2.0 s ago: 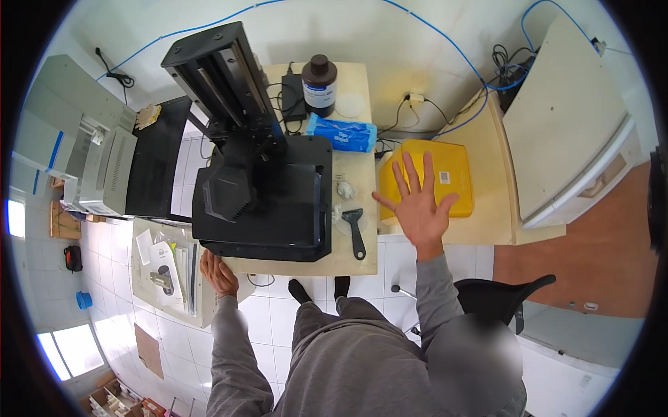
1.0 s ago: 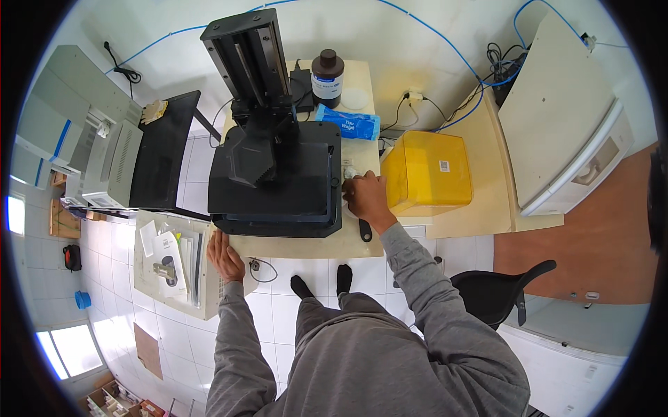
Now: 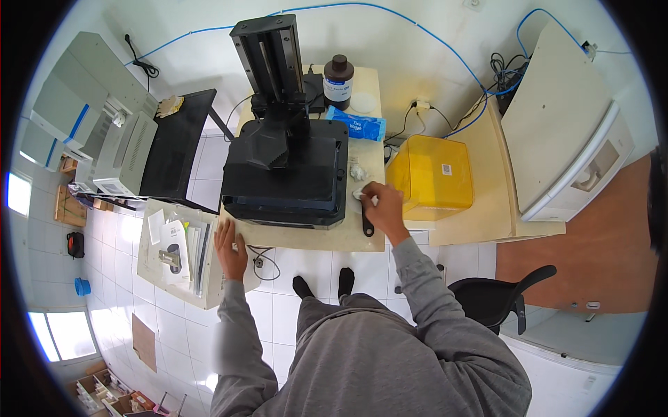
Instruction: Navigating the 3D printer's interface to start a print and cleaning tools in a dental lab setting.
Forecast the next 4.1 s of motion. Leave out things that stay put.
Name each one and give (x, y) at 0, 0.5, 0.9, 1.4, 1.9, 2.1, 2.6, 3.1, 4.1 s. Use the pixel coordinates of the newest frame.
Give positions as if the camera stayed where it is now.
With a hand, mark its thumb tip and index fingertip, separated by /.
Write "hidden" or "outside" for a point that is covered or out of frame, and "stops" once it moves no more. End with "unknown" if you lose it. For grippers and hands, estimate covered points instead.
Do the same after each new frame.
crumpled white tissue: (361, 195) (370, 255) (369, 277) (359, 323) (333, 361) (323, 374) (302, 400) (321, 408) (332, 408)
left hand: (236, 235)/(233, 222) (358, 257)/(358, 242) (375, 277)/(374, 269) (352, 315)/(361, 309) (296, 368)/(301, 371) (284, 375)/(289, 377) (310, 374)/(320, 369) (330, 382)/(338, 379) (337, 394)/(342, 392)
right hand: (364, 199)/(363, 196) (382, 254)/(381, 251) (384, 270)/(385, 266) (460, 297)/(396, 250) (366, 372)/(323, 311) (365, 393)/(334, 326) outside/(343, 358) (396, 416)/(388, 349) (404, 400)/(367, 346)

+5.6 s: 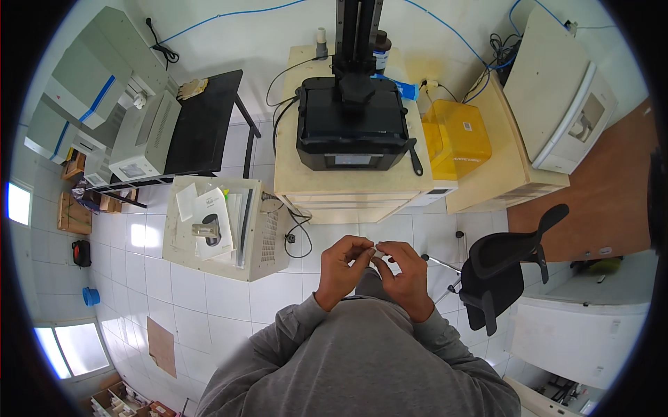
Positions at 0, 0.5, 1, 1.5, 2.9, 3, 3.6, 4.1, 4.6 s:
crumpled white tissue: (378, 252) (371, 204) (399, 152) (402, 151) (315, 140) (312, 136) (311, 142) (329, 153) (392, 180)
left hand: (371, 252)/(369, 245) (366, 210)/(362, 200) (330, 218)/(331, 217) (309, 231)/(311, 228) (287, 223)/(291, 221) (287, 223)/(291, 220) (286, 223)/(290, 221) (286, 220)/(290, 218) (294, 222)/(297, 220)
right hand: (378, 258)/(380, 245) (382, 206)/(377, 196) (404, 159)/(403, 147) (404, 156)/(406, 148) (323, 139)/(319, 134) (320, 135)/(317, 131) (318, 141)/(316, 138) (335, 152)/(328, 148) (395, 176)/(397, 167)

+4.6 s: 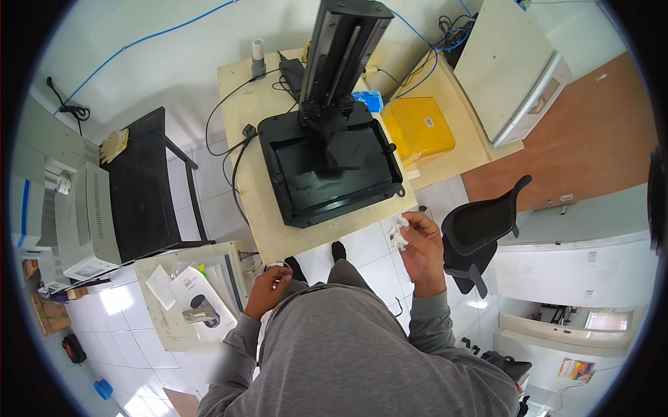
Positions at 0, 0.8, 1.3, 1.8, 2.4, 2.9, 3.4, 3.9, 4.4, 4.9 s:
crumpled white tissue: (399, 232) (429, 198) (429, 191) (427, 192) (424, 192) stops
left hand: (288, 277)/(289, 272) (299, 293)/(299, 296) (307, 285)/(304, 287) stops
right hand: (401, 227)/(399, 216) (434, 192)/(431, 183) (433, 186)/(429, 177) unknown

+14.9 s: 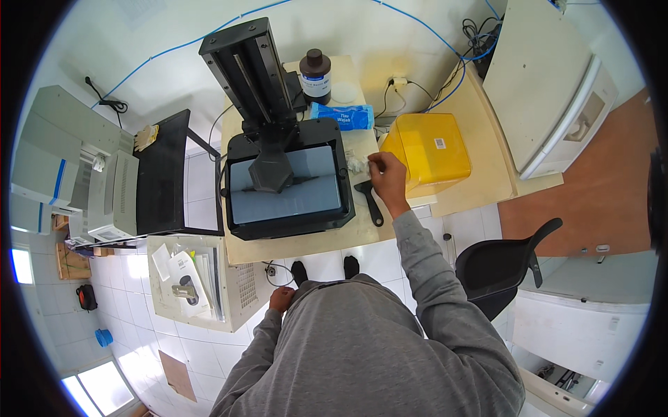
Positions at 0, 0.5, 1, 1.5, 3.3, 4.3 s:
crumpled white tissue: (368, 167) (355, 168) (362, 166) (362, 166) (362, 166) hidden
yellow translucent printer cover: (426, 152) (426, 152) (426, 152) (426, 152) hidden (151, 104)
left hand: (294, 291)/(293, 291) (298, 295)/(296, 295) (327, 284)/(328, 280) (423, 163)/(387, 158) unknown
right hand: (371, 162)/(371, 159) (364, 168)/(355, 163) (427, 170)/(425, 163) (457, 160)/(466, 162) unknown

